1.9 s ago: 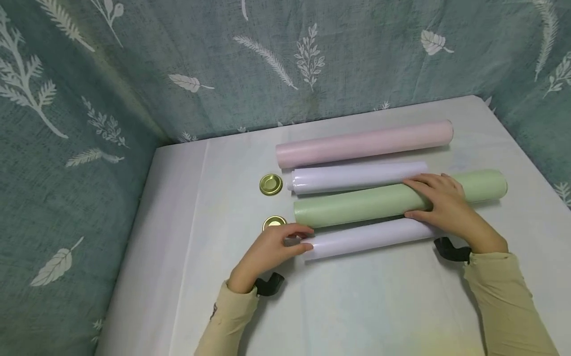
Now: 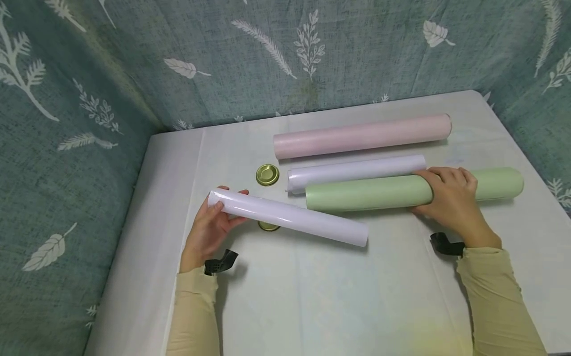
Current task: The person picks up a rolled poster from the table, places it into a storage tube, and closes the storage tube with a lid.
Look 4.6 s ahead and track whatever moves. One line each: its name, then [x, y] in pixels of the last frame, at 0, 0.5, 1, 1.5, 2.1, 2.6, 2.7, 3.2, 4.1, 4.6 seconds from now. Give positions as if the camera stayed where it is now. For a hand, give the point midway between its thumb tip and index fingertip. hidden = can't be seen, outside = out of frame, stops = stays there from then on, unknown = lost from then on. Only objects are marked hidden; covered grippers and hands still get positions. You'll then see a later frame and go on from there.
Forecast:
rolled white poster: [289, 218] [264, 214] [246, 213] [234, 212] [235, 208] [234, 204] [234, 204] [236, 204] [242, 202] [246, 201]
left hand: [221, 198] [201, 197] [185, 197] [172, 199] [174, 198] [171, 199] [172, 199] [176, 199] [187, 197] [192, 197]

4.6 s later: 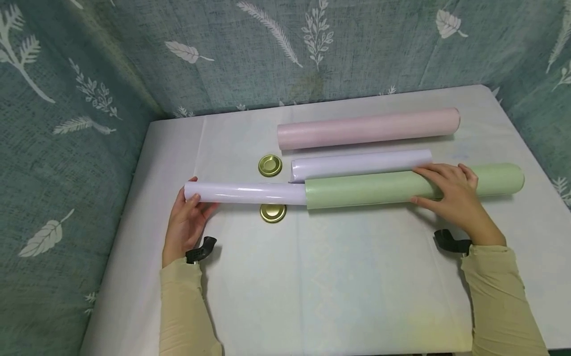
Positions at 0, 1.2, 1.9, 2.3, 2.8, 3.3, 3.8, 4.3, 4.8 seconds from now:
rolled white poster: [249, 193] [257, 193] [261, 193] [263, 193] [266, 193] [268, 194] [271, 195] stops
left hand: [193, 187] [208, 188] [214, 190] [217, 190] [222, 190] [227, 191] [231, 192] [235, 193] [238, 194]

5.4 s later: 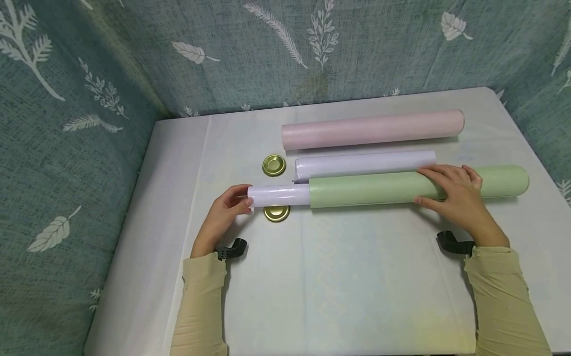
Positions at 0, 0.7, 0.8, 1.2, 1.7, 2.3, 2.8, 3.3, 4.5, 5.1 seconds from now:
rolled white poster: [279, 196] [281, 194] [282, 193] [282, 191] [281, 191] [282, 189] [283, 189] [286, 189] [290, 192] [291, 192]
left hand: [245, 195] [249, 196] [250, 197] [250, 195] [251, 195] [252, 195] [256, 195] [261, 196] [267, 199] [270, 202]

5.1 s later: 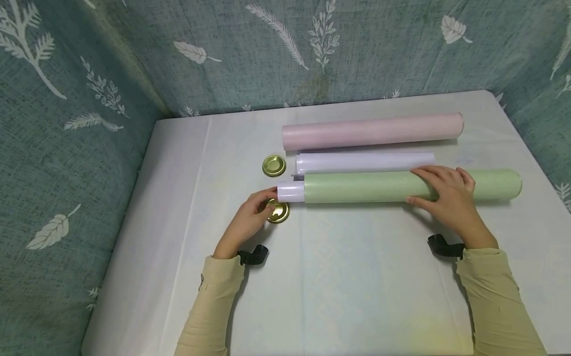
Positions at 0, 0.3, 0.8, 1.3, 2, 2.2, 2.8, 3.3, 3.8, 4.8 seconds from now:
left hand: [270, 202] [269, 203] [270, 204] [277, 205] [278, 206] [278, 206] [279, 206] [280, 206] [282, 207] [287, 209]

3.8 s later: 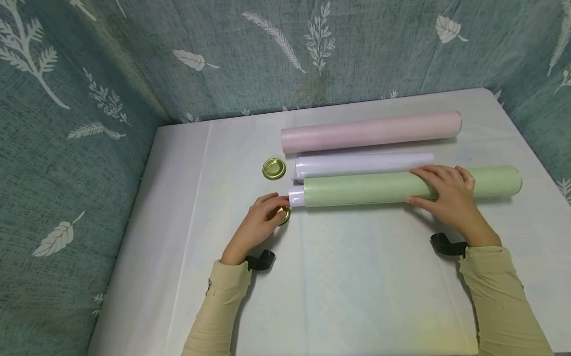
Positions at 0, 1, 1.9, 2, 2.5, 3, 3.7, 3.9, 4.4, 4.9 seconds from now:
left hand: [281, 209] [286, 211] [290, 212] [291, 211] [292, 210] [295, 210] [298, 211] stops

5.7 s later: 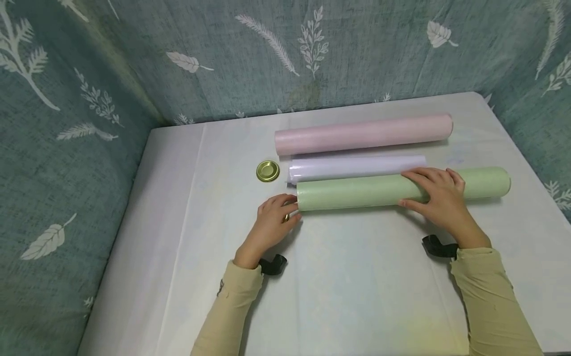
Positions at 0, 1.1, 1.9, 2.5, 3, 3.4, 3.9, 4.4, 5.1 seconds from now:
gold metal lid: [285, 218] [275, 214] [275, 210] [274, 203] [273, 204] [273, 207] [276, 204] [274, 207] [291, 198]
left hand: [294, 211] [278, 211] [275, 210] [276, 200] [274, 202] [273, 209] [277, 206] [273, 205] [286, 196]

